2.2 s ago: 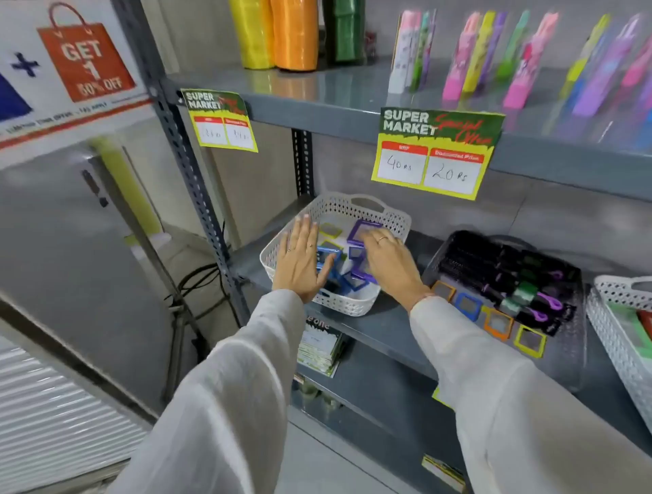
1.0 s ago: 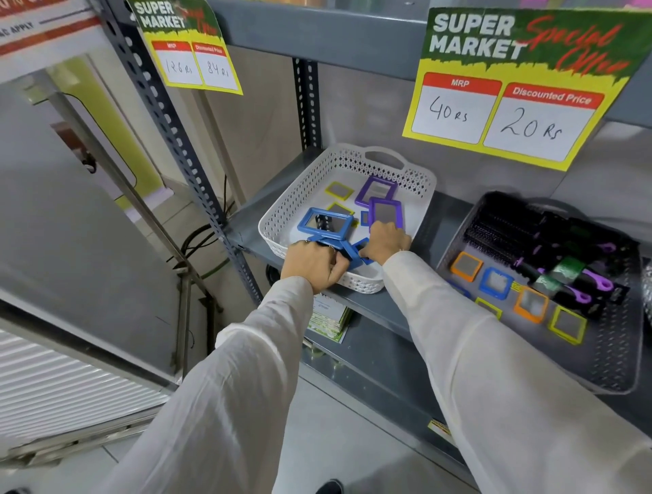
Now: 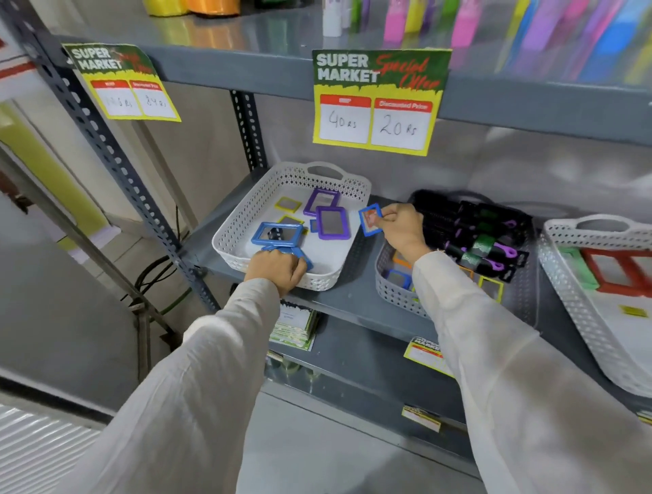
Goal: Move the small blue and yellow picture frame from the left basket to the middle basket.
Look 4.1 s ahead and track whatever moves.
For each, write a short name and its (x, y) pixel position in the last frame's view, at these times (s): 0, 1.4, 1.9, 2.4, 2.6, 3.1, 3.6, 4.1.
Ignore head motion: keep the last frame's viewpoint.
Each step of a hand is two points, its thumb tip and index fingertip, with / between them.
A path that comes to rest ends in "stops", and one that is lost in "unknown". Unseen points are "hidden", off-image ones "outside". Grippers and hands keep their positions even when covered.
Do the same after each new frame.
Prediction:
small blue picture frame: (371, 220) (457, 309) stops
purple picture frame: (333, 222) (333, 222) (333, 222) (333, 222) (333, 222) (345, 212) (337, 219) (337, 219)
left hand: (305, 255)/(285, 270) (344, 261)/(316, 275) (345, 259)/(318, 272) (318, 256)/(295, 277) (316, 256)/(292, 280) stops
right hand: (373, 218)/(378, 218) (468, 311)/(479, 307) (455, 272)/(473, 257) (328, 221)/(333, 222) (310, 226)/(308, 226) (315, 226)/(323, 216) (312, 236)/(318, 229) (307, 234)/(315, 225)

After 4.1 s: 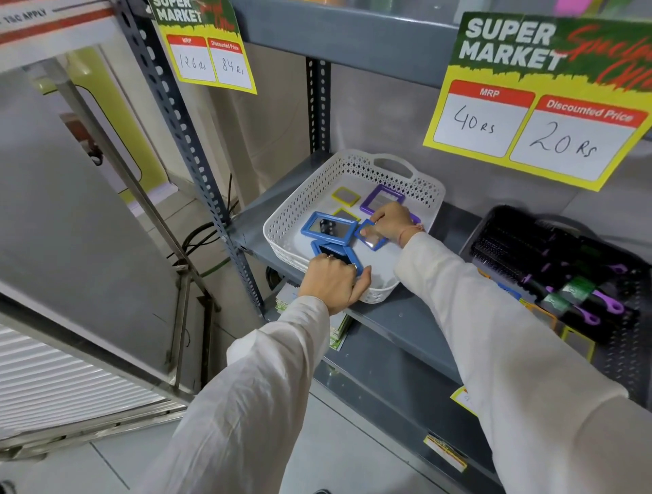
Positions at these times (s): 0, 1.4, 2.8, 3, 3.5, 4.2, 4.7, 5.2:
small blue picture frame: (371, 235) (539, 352) hidden hidden hidden hidden hidden (523, 350)
small yellow picture frame: (345, 217) (345, 217) (345, 217) (345, 217) (345, 217) (347, 217) (432, 211) (548, 323)
left hand: (367, 267)/(336, 289) (400, 280)/(374, 282) (388, 270)/(355, 277) (385, 269)/(349, 278) (379, 269)/(345, 291) (376, 268)/(345, 290) (388, 274)/(355, 288) (409, 280)/(378, 289)
right hand: (361, 234)/(371, 225) (544, 353)/(559, 353) (443, 243)/(444, 243) (390, 227)/(390, 230) (350, 219)/(358, 218) (344, 221)/(355, 216) (436, 215)/(447, 213) (551, 330)/(570, 322)

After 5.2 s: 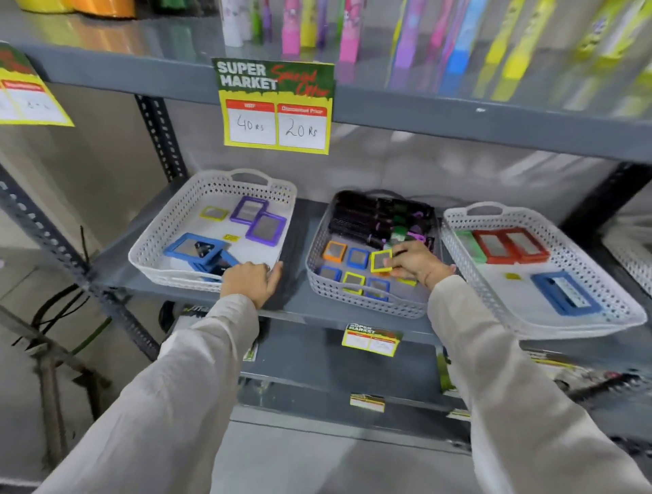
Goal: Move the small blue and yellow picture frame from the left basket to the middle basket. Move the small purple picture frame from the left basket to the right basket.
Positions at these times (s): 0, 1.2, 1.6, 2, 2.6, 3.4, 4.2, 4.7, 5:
small yellow picture frame: (382, 262) (403, 295) hidden hidden hidden hidden hidden hidden hidden
small yellow picture frame: (214, 213) (214, 213) (214, 213) (214, 213) (214, 211) (320, 212) (403, 285) (404, 290) (403, 292)
left hand: (281, 263)/(260, 280) (282, 263)/(262, 282) (278, 264)/(260, 280) (271, 269)/(254, 286) (269, 269)/(253, 292) (276, 260)/(257, 283) stops
right hand: (386, 266)/(391, 255) (396, 251)/(399, 241) (291, 213)/(301, 208) (235, 212)/(239, 212) (213, 207)/(216, 207) (319, 213)/(323, 201) (404, 287)/(404, 275) (407, 291)/(411, 283) (403, 296)/(409, 290)

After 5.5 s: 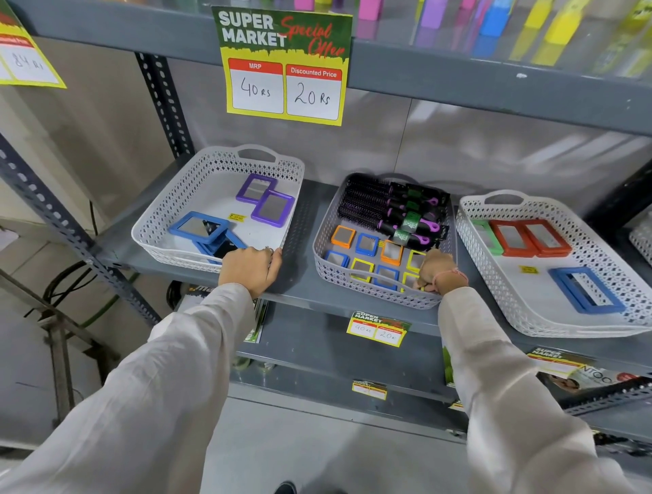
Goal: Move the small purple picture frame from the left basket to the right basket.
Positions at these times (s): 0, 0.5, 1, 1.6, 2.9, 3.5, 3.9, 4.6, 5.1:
purple picture frame: (273, 208) (273, 208) (273, 208) (273, 208) (272, 201) (345, 190) (449, 204) (564, 267) (550, 286)
left hand: (278, 249)/(261, 264) (279, 249)/(262, 263) (281, 248)/(263, 264) (283, 248)/(263, 261) (281, 247)/(260, 264) (299, 232)/(282, 225) (388, 232)/(373, 227) (509, 259)/(486, 237) (512, 273)/(484, 243)
right hand: (424, 281)/(426, 283) (435, 277)/(427, 285) (436, 258)/(437, 253) (318, 204)/(326, 204) (273, 206)/(278, 195) (350, 180)/(353, 174) (451, 192)/(456, 191) (560, 248)/(562, 249) (541, 264)/(544, 264)

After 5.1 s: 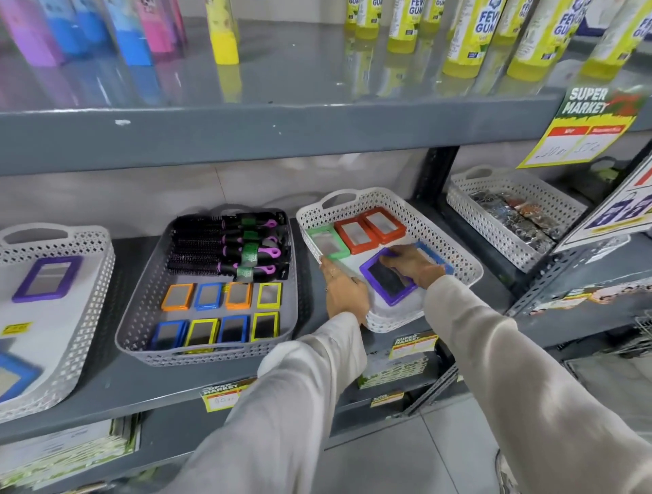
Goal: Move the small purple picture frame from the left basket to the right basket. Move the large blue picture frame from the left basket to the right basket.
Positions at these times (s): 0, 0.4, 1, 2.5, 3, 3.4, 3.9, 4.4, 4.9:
purple picture frame: (48, 278) (48, 278) (48, 278) (48, 278) (55, 270) (60, 263) (68, 253) (225, 225) (372, 221)
left hand: (351, 278)/(321, 257) (349, 282)/(319, 255) (349, 284)/(318, 255) (63, 364)/(58, 367) unknown
right hand: (379, 256)/(385, 252) (381, 260)/(388, 257) (381, 260)/(387, 255) (63, 283)/(73, 283) unknown

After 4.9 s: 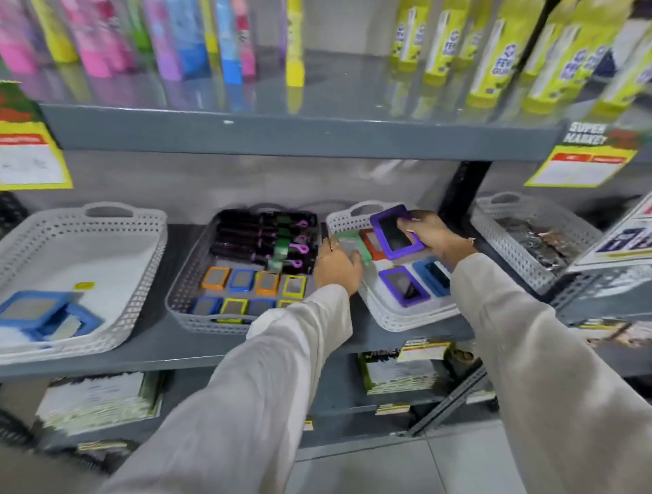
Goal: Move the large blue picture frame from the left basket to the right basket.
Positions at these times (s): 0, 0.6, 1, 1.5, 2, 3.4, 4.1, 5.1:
purple picture frame: (396, 231) (404, 282) (407, 283) (406, 285) (405, 287) hidden hidden (394, 287)
large blue picture frame: (64, 324) (64, 324) (64, 324) (64, 324) (64, 324) (74, 311) (84, 309) (330, 228)
left hand: (353, 250)/(329, 234) (364, 278)/(344, 255) (364, 278)/(342, 254) (362, 279)/(342, 254) (363, 271)/(340, 250) (46, 323)/(44, 335) (43, 325)/(40, 339) (289, 237)/(282, 241)
right hand: (399, 225)/(394, 224) (404, 272)/(405, 274) (409, 290)/(412, 278) (386, 291)/(409, 286) (384, 286)/(412, 270) (65, 326)/(82, 307) (83, 311)/(91, 304) (337, 228)/(347, 230)

